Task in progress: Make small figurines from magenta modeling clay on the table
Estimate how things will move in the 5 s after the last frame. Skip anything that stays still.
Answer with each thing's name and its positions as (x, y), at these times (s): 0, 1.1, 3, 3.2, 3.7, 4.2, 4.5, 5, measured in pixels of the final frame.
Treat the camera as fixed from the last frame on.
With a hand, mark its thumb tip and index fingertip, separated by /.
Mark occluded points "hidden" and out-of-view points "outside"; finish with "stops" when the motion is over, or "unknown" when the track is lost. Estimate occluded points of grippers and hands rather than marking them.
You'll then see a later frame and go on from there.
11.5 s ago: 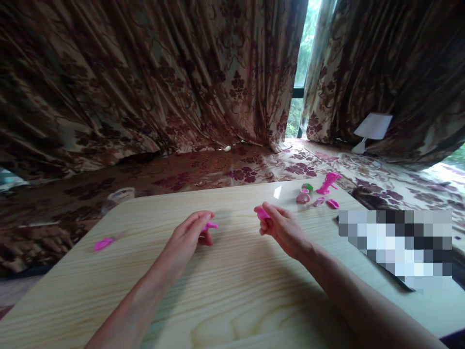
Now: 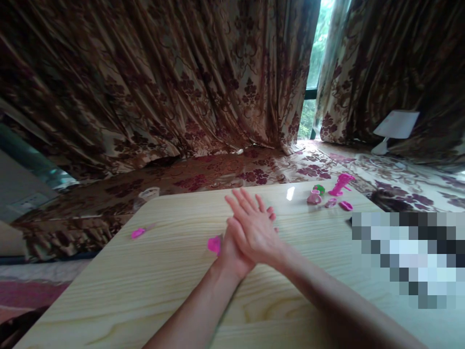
large magenta clay lump: (214, 244) (213, 243) hidden (228, 226) (245, 254) (253, 251) stops
elongated magenta clay piece: (139, 233) (139, 233) (139, 233) (139, 233) (136, 237) (153, 214) (217, 215) hidden

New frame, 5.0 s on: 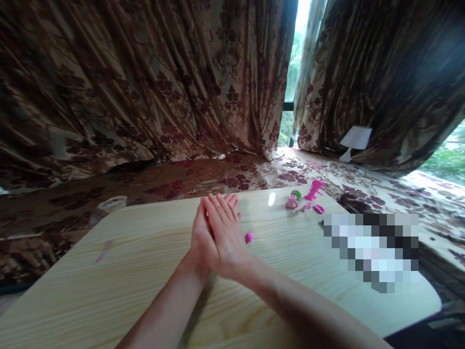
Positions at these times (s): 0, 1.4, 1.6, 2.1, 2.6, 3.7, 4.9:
elongated magenta clay piece: hidden hidden hidden (241, 222) (235, 233) (238, 222) (236, 223)
left hand: (218, 201)/(238, 192) (216, 209)/(233, 197) (214, 208)/(234, 196) (236, 218)/(240, 215) (238, 225)/(241, 215) (239, 232)/(239, 219) (237, 226)/(242, 221)
right hand: (209, 220)/(214, 194) (217, 205)/(213, 193) (218, 204)/(216, 193) (240, 189)/(237, 183) (244, 198)/(239, 195) (245, 227)/(239, 224) (246, 225)/(238, 218)

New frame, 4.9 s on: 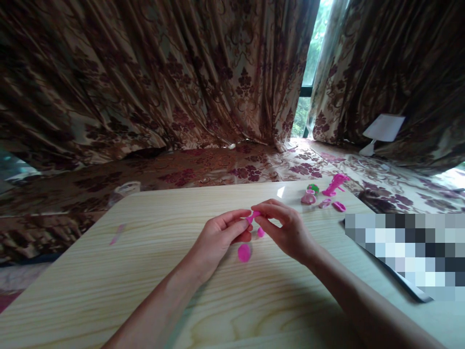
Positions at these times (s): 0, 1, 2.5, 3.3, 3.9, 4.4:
small magenta clay ball: (261, 233) (261, 233) (261, 233) (261, 233) (263, 230) (254, 217)
elongated magenta clay piece: (250, 219) (252, 217) (245, 211) (252, 214) (272, 202) (260, 211)
left hand: (250, 220)/(254, 215) (251, 222)/(257, 222) (247, 217)/(252, 218) (256, 223)/(256, 217) (266, 232)/(264, 231) (258, 221)/(257, 212)
right hand: (259, 220)/(251, 211) (264, 215)/(254, 204) (252, 227)/(249, 217) (256, 222)/(250, 217) (273, 207)/(268, 206) (263, 216)/(260, 215)

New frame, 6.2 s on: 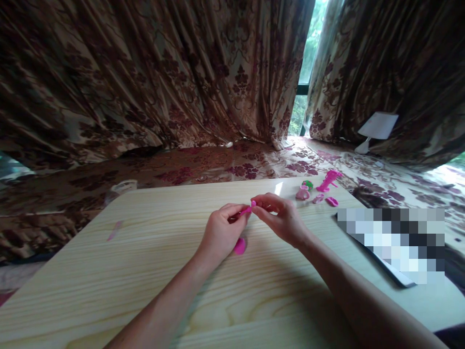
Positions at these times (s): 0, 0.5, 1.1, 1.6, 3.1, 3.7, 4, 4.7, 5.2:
small magenta clay ball: (246, 210) (245, 208) (252, 214) (250, 213) (247, 208) (247, 210) (250, 210) (256, 217) (257, 218)
elongated magenta clay piece: (252, 205) (250, 202) (254, 208) (253, 208) (250, 203) (249, 202) (250, 201) (253, 211) (256, 214)
left hand: (253, 214)/(255, 209) (251, 212)/(252, 207) (257, 215)/(260, 210) (255, 215)/(258, 209) (247, 210)/(249, 203) (246, 210)/(246, 207) (248, 212)/(247, 210) (245, 225)/(247, 223) (257, 221)/(255, 221)
right hand: (255, 209)/(252, 204) (255, 211)/(250, 201) (258, 208)/(251, 205) (260, 206)/(252, 201) (252, 210)/(251, 207) (252, 213)/(248, 208) (249, 217)/(246, 211) (258, 222)/(253, 214) (261, 220)/(258, 218)

